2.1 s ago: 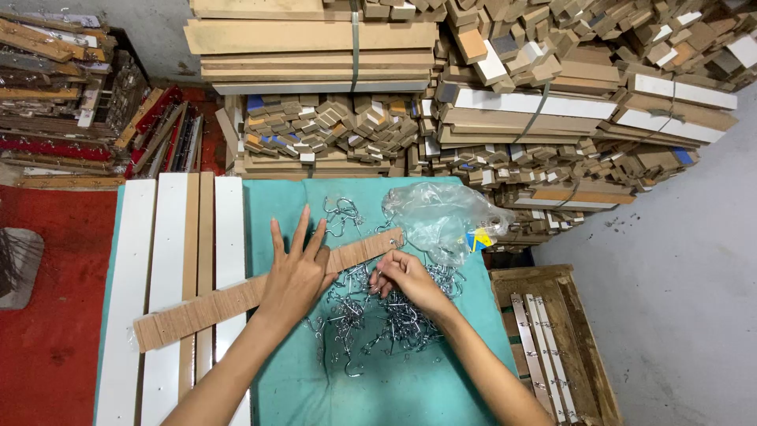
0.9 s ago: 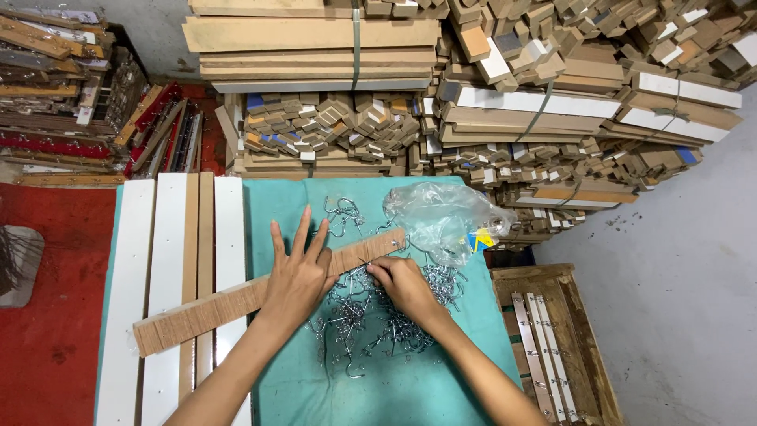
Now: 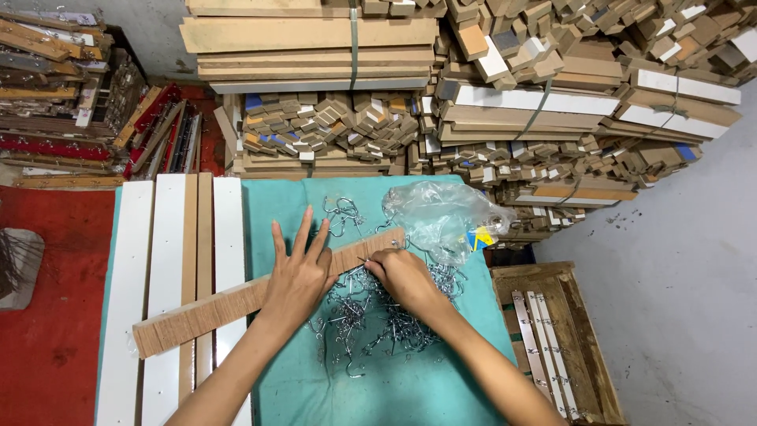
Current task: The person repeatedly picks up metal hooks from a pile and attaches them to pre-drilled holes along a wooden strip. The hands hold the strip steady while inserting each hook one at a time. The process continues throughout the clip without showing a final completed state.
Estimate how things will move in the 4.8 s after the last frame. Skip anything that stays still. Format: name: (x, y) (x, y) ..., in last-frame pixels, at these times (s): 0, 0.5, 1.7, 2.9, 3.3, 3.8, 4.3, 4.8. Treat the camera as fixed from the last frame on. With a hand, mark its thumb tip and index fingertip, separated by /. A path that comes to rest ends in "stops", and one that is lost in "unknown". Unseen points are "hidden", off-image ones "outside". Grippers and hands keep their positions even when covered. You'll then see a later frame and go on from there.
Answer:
wood-grain wooden strip: (270, 292) (271, 294) (307, 257) (312, 263) stops
metal hook: (363, 259) hidden (387, 236) stops
metal hook: hidden hidden hidden (363, 269) (363, 267) (351, 264) stops
left hand: (334, 276)/(327, 251) (337, 275)/(332, 254) (303, 247)/(307, 240) (301, 260)/(300, 257) (306, 264)/(304, 253) (307, 270)/(301, 258) (310, 273)/(305, 254) (306, 265)/(305, 252)
right hand: (368, 265)/(371, 273) (363, 268)/(370, 277) (382, 240)/(396, 226) (367, 268)/(364, 281) (370, 272)/(362, 280) (359, 275)/(352, 277) (354, 267)/(351, 262) (358, 266)/(353, 264)

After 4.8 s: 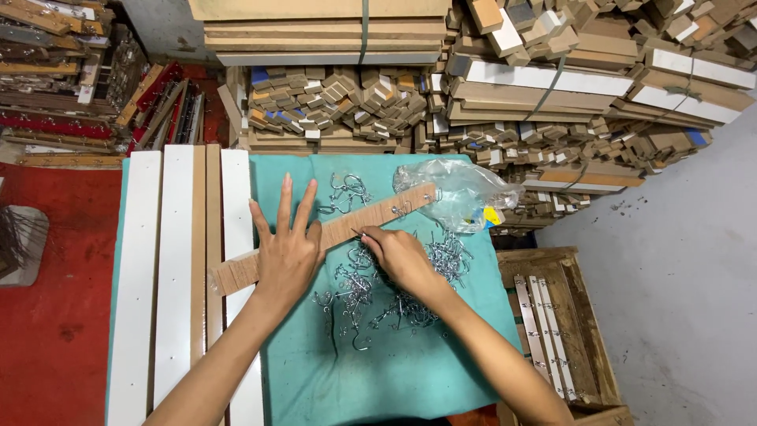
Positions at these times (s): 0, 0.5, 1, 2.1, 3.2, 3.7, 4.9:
wood-grain wooden strip: (324, 235) (328, 237) (331, 235) (339, 223) (332, 234) (337, 228) (342, 229)
metal hook: (399, 209) (401, 213) (405, 217) (412, 197) (411, 205) stops
metal hook: (358, 233) hidden hidden (369, 211) (370, 220) stops
metal hook: hidden hidden hidden (361, 253) (338, 243) (332, 244) hidden
left hand: (316, 236)/(315, 223) (317, 236)/(319, 229) (320, 239)/(318, 229) (304, 247)/(293, 226) (300, 253)/(284, 234) (299, 252)/(286, 232) (302, 253)/(290, 236)
right hand: (367, 239)/(363, 237) (352, 240)/(364, 247) (356, 235)/(365, 247) (365, 269)/(363, 262) (343, 255)/(344, 236) (338, 248)/(331, 247) (336, 244)/(340, 254)

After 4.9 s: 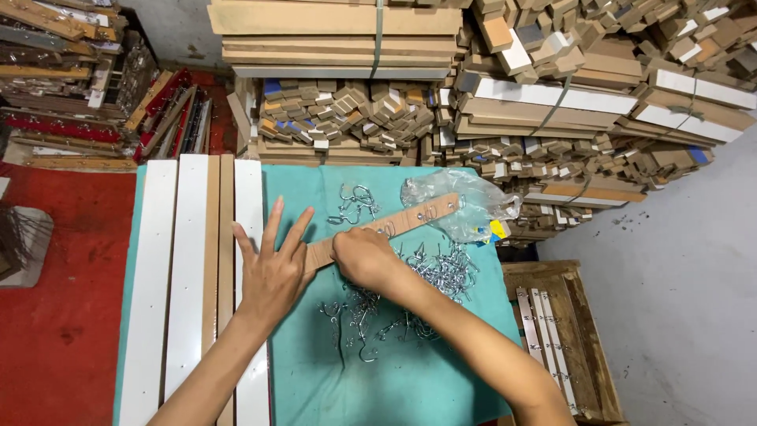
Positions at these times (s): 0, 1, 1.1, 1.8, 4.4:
left hand: (312, 262)/(301, 245) (300, 237)/(303, 238) (303, 240)/(300, 239) (323, 276)/(313, 261) (324, 273)/(314, 260)
right hand: (344, 253)/(348, 264) (329, 253)/(337, 266) (329, 259)/(337, 268) (337, 271)/(346, 275) (332, 258)/(336, 275)

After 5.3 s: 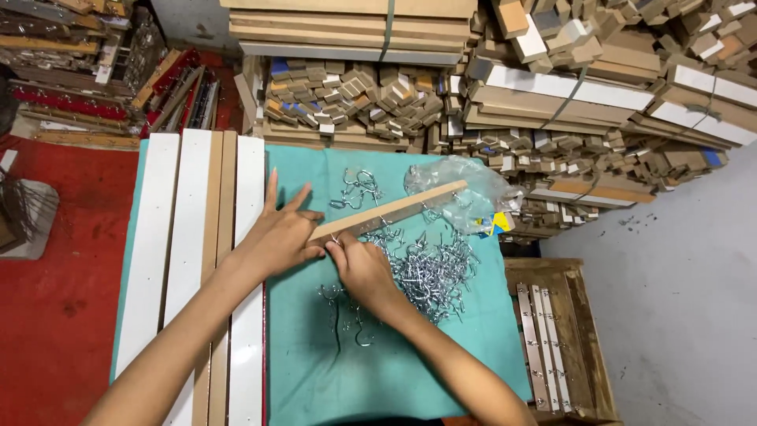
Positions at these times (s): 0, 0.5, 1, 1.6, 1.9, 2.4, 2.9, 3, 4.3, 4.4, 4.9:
wood-grain wooden strip: (360, 220) (355, 226) (347, 222) (342, 221) (344, 222) stops
metal hook: (428, 212) (430, 210) (422, 200) (420, 198) (419, 199) (420, 199) (421, 204) (421, 203) (421, 204) (419, 207) hidden
metal hook: (387, 226) (390, 226) (383, 214) (381, 212) (381, 214) (381, 213) (382, 219) (383, 218) (382, 218) (381, 221) hidden
metal hook: hidden hidden hidden (324, 291) (298, 255) (292, 256) (290, 258) hidden hidden hidden hidden
left hand: (323, 255)/(312, 237) (284, 263)/(265, 248) (277, 241)/(264, 240) (273, 239)/(263, 243) (278, 239)/(264, 242) (278, 239)/(262, 243) (279, 243)/(261, 245) (278, 243)/(261, 246) (274, 234)/(262, 251) (274, 234)/(263, 250) (283, 251)/(260, 249)
right hand: (329, 242)/(339, 254) (337, 263)/(353, 247) (324, 299)/(333, 292) (329, 293)/(338, 302) (307, 267)/(310, 270) (300, 262)/(307, 269) (297, 258)/(309, 268) (295, 262)/(304, 271) (291, 260)/(294, 266) (290, 261)/(296, 268) (294, 268)/(298, 275)

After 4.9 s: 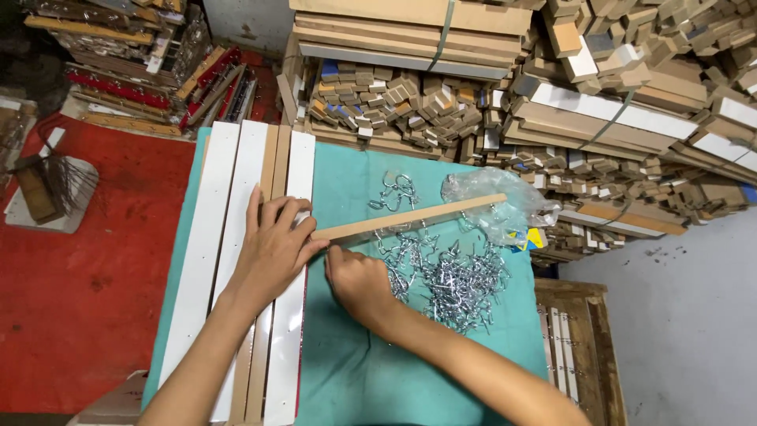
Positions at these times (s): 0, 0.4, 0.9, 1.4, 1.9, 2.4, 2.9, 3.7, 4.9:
wood-grain wooden strip: (396, 220) (397, 220) (395, 210) (385, 213) (360, 217) (321, 245) (318, 245) (328, 244) (322, 248)
metal hook: (380, 238) (379, 238) (379, 229) (368, 232) (328, 230) (293, 258) (291, 262) hidden hidden
metal hook: hidden (326, 251) (322, 251) (316, 250) (265, 238) (230, 275) (227, 279) (232, 279) (235, 278)
left hand: (332, 241)/(309, 237) (332, 241)/(309, 239) (332, 242)/(314, 246) (312, 237)/(297, 237) (255, 235)/(249, 213) (374, 254)/(369, 222) (371, 249)/(375, 230) (376, 248)/(381, 230) (377, 247)/(383, 231)
right hand: (336, 259)/(338, 266) (326, 256)/(333, 269) (326, 250)/(333, 266) (400, 236)/(392, 230) (417, 226)/(415, 214) (389, 244)/(388, 225) (450, 259)/(447, 253) (372, 294)/(370, 294) (446, 256)/(443, 256)

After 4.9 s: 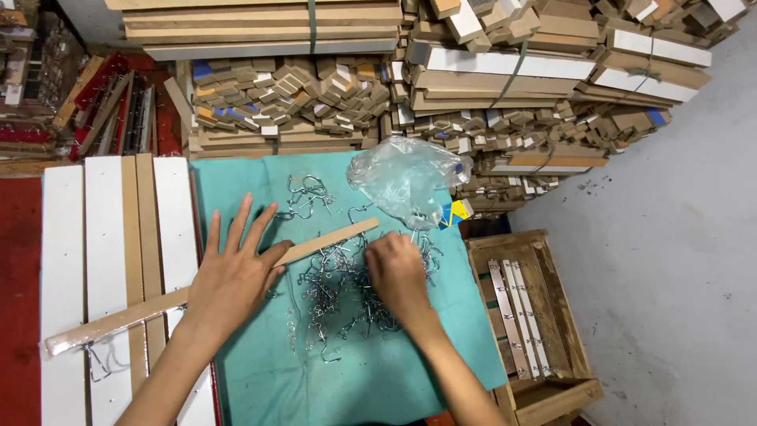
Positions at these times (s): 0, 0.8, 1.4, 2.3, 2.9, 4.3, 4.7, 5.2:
right hand: (367, 255)/(365, 255) (366, 256)/(372, 257) (366, 246)/(371, 238) (357, 240)/(361, 244) (357, 247)/(343, 228) (347, 231)/(347, 221) (346, 227)/(346, 222) (345, 225)/(343, 226)

